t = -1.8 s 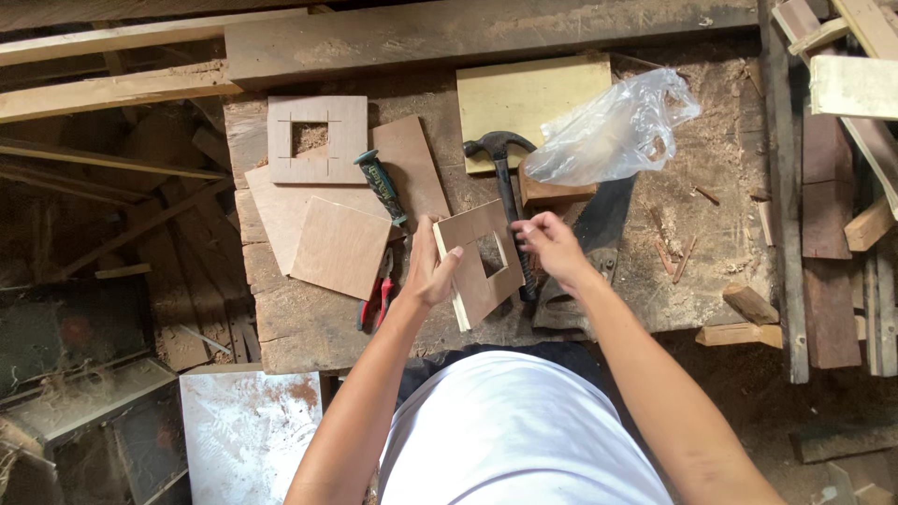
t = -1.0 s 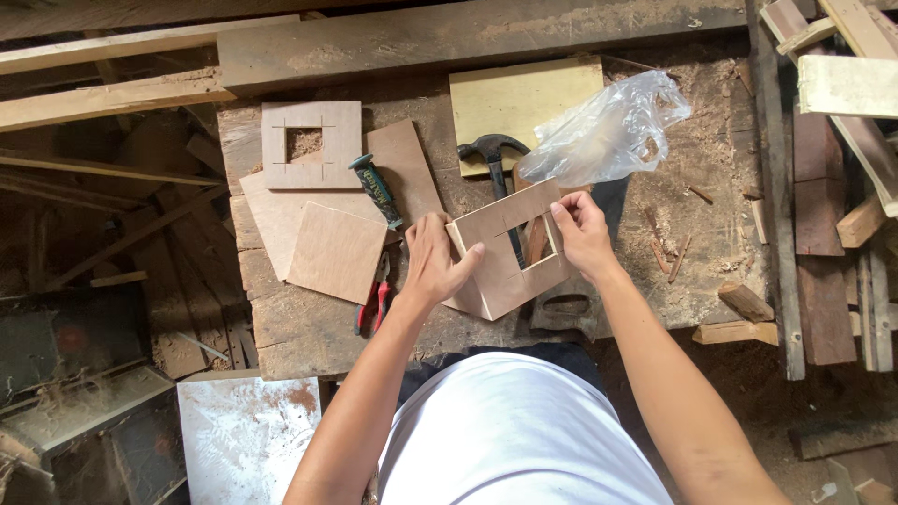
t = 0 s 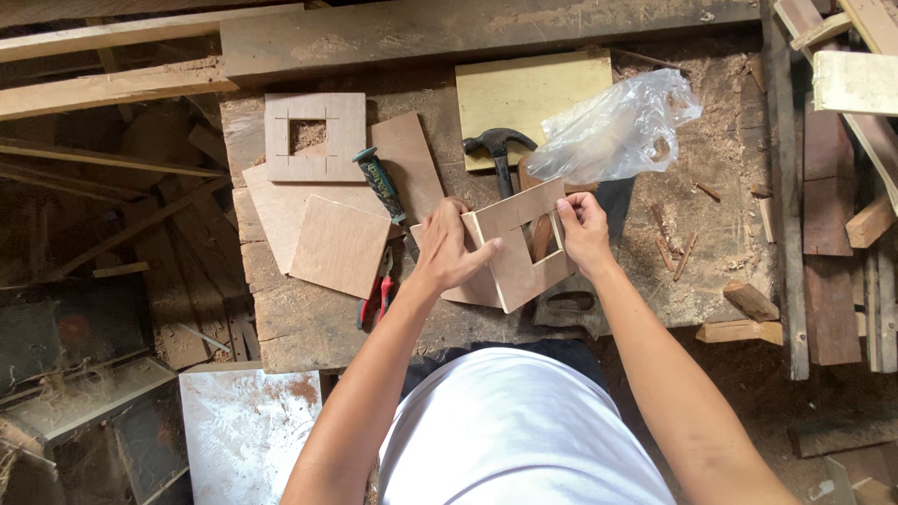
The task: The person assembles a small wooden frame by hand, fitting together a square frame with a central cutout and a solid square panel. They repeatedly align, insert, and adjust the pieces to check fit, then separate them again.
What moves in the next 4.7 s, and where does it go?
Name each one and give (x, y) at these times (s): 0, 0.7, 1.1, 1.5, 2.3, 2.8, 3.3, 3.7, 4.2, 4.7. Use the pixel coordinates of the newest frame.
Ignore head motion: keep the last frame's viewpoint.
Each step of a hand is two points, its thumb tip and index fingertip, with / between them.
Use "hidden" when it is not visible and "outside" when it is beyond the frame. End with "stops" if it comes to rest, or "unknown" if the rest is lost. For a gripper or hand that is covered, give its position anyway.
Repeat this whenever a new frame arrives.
solid rectangular plywood panel: (474, 288) (471, 270) (466, 267) (469, 275) (469, 278) (470, 280) (472, 282) (473, 283) (473, 283) (481, 293)
left hand: (496, 246)/(464, 213) (483, 245)/(455, 225) (467, 240)/(451, 211) (453, 235)/(456, 216) (457, 243)/(456, 215) (459, 240)/(462, 214) (462, 240)/(461, 214) (462, 237)/(462, 213) (463, 236)/(465, 212) (497, 262)/(462, 205)
right hand: (560, 202)/(562, 206) (557, 201)/(558, 203) (564, 195)/(564, 199) (567, 192)/(569, 196) (566, 193)/(568, 198) (567, 194)/(571, 198) stops

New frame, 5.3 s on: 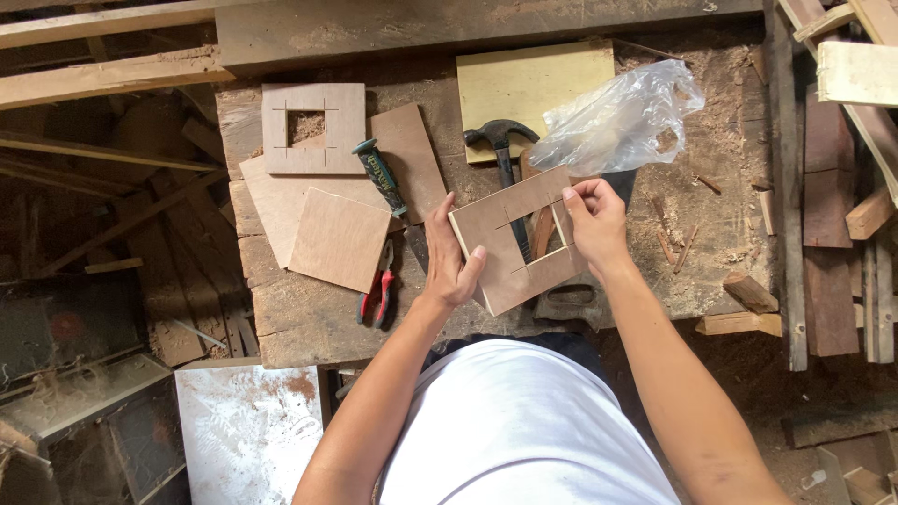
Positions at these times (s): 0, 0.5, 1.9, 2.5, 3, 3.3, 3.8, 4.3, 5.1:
left hand: (482, 253)/(450, 195) (490, 253)/(467, 198) (504, 248)/(474, 192) (498, 252)/(472, 196) (499, 254)/(473, 194) (498, 254)/(471, 198) (494, 258)/(466, 201) (494, 250)/(461, 191) (485, 219)/(467, 193)

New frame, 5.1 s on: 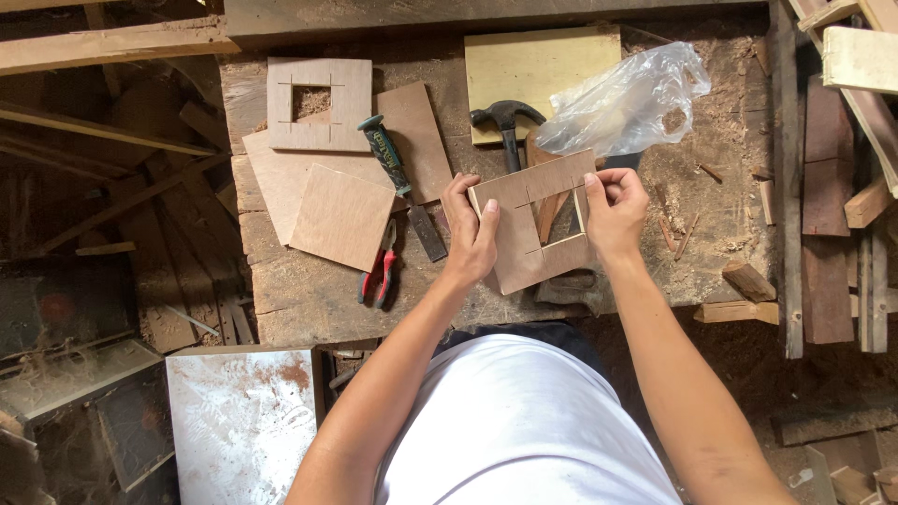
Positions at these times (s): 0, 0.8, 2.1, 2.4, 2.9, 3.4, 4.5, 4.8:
plywood frame with square cutout: (537, 220) (540, 220) (490, 249) (465, 256) (453, 276) (417, 285) (413, 289) (409, 300)
solid rectangular plywood panel: (490, 279) (488, 261) (443, 273) (429, 268) stops
left hand: (492, 203)/(475, 176) (491, 209)/(472, 182) (430, 227)/(419, 201) (431, 242)/(401, 211) (476, 323)/(412, 257) (436, 295)/(403, 272) (437, 300)/(411, 278) (431, 314)/(406, 290)
right hand: (589, 175)/(594, 178) (589, 175)/(594, 178) (508, 245)/(512, 243) (470, 262)/(472, 257) (453, 283)/(454, 279) (439, 219)/(441, 218) (439, 187)/(446, 183) (443, 220)/(447, 215)

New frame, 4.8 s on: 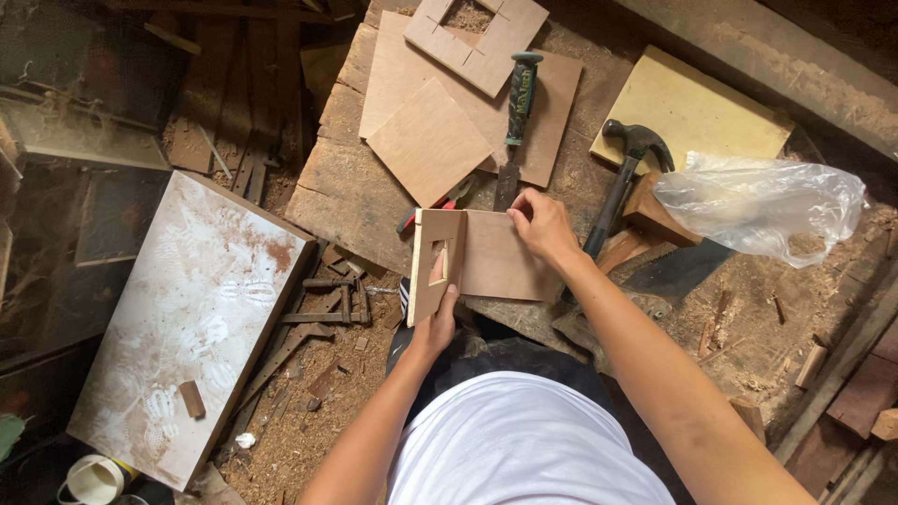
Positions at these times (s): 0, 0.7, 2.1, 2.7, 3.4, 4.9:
plywood frame with square cutout: (438, 264) (413, 247) (385, 189) (387, 219) (432, 223) (453, 262)
plywood frame with square cutout: (476, 27) (476, 27) (438, 69) (674, 197) stops
solid square plywood panel: (429, 143) (429, 143) (429, 143) (429, 143) (524, 215) (521, 260)
left hand: (451, 288)/(441, 253) (432, 282)/(432, 256) (396, 222)/(405, 204) (403, 248)/(405, 227) (437, 254)/(446, 237) (462, 284)/(453, 254)
right hand: (512, 212)/(518, 210) (494, 139)/(485, 137) (497, 127)/(501, 139) (603, 206)/(607, 197) (553, 218)/(551, 232) (550, 247)/(562, 246)

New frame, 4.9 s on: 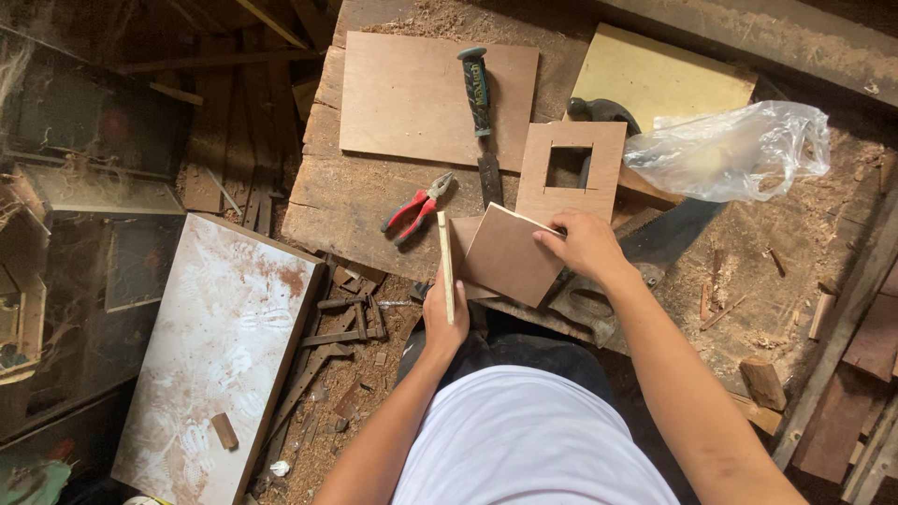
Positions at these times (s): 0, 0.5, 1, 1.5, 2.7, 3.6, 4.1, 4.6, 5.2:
plywood frame with square cutout: (446, 265) (451, 240) (442, 244) (445, 247) (458, 247) stops
solid square plywood panel: (512, 255) (554, 187) (548, 208) (511, 248) (539, 264) (527, 255) (527, 256) (535, 236) (524, 211)
left hand: (457, 286)/(445, 258) (463, 263)/(462, 266) (459, 268)/(453, 243) (463, 282)/(464, 265) (462, 275)/(458, 235) (479, 279)/(445, 230) (448, 268)/(427, 201) (465, 199)/(472, 177) (479, 201)/(473, 172)
right hand: (538, 238)/(551, 236) (601, 197)/(587, 201) (592, 230)/(576, 234) (562, 261)/(545, 266) (577, 217)/(565, 221) (543, 196)/(544, 215) (545, 197)/(541, 213) (576, 185)/(561, 196) (552, 224)/(554, 210)

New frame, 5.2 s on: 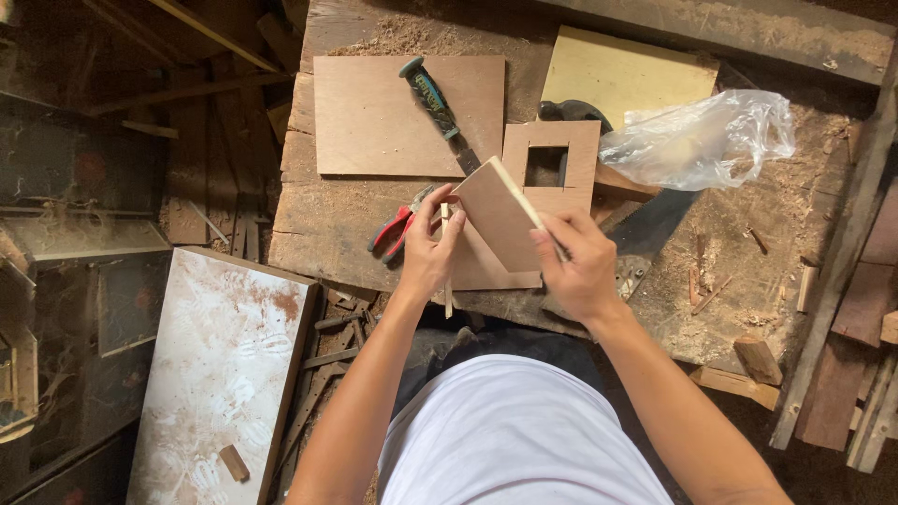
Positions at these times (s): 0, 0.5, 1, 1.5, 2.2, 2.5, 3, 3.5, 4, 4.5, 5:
plywood frame with square cutout: (446, 261) (446, 261) (449, 268) (449, 278) (449, 281) (444, 277) (440, 283) (445, 280) (445, 282) (443, 282) (437, 277)
solid square plywood panel: (508, 217) (511, 215) (510, 240) (506, 261) (510, 255) (503, 260) (500, 263) (502, 259) (503, 263) (501, 259) (497, 258)
left hand: (462, 215)/(453, 186) (460, 217)/(446, 188) (448, 212)/(451, 187) (450, 212)/(459, 205) (452, 198)/(452, 213) (449, 199)/(450, 216) (438, 202)/(439, 225) (431, 204)/(448, 224) (449, 203)/(445, 223) (443, 203)/(446, 219) (436, 197)/(440, 220)
right hand: (535, 230)/(537, 216) (557, 217)/(551, 206) (565, 255)/(552, 247) (562, 274)/(547, 264) (561, 270)/(547, 260) (557, 273)/(543, 264) (558, 274)/(540, 271) (558, 270)/(539, 266) (557, 272)/(537, 266) (569, 224)/(567, 207) (530, 219)/(538, 172)

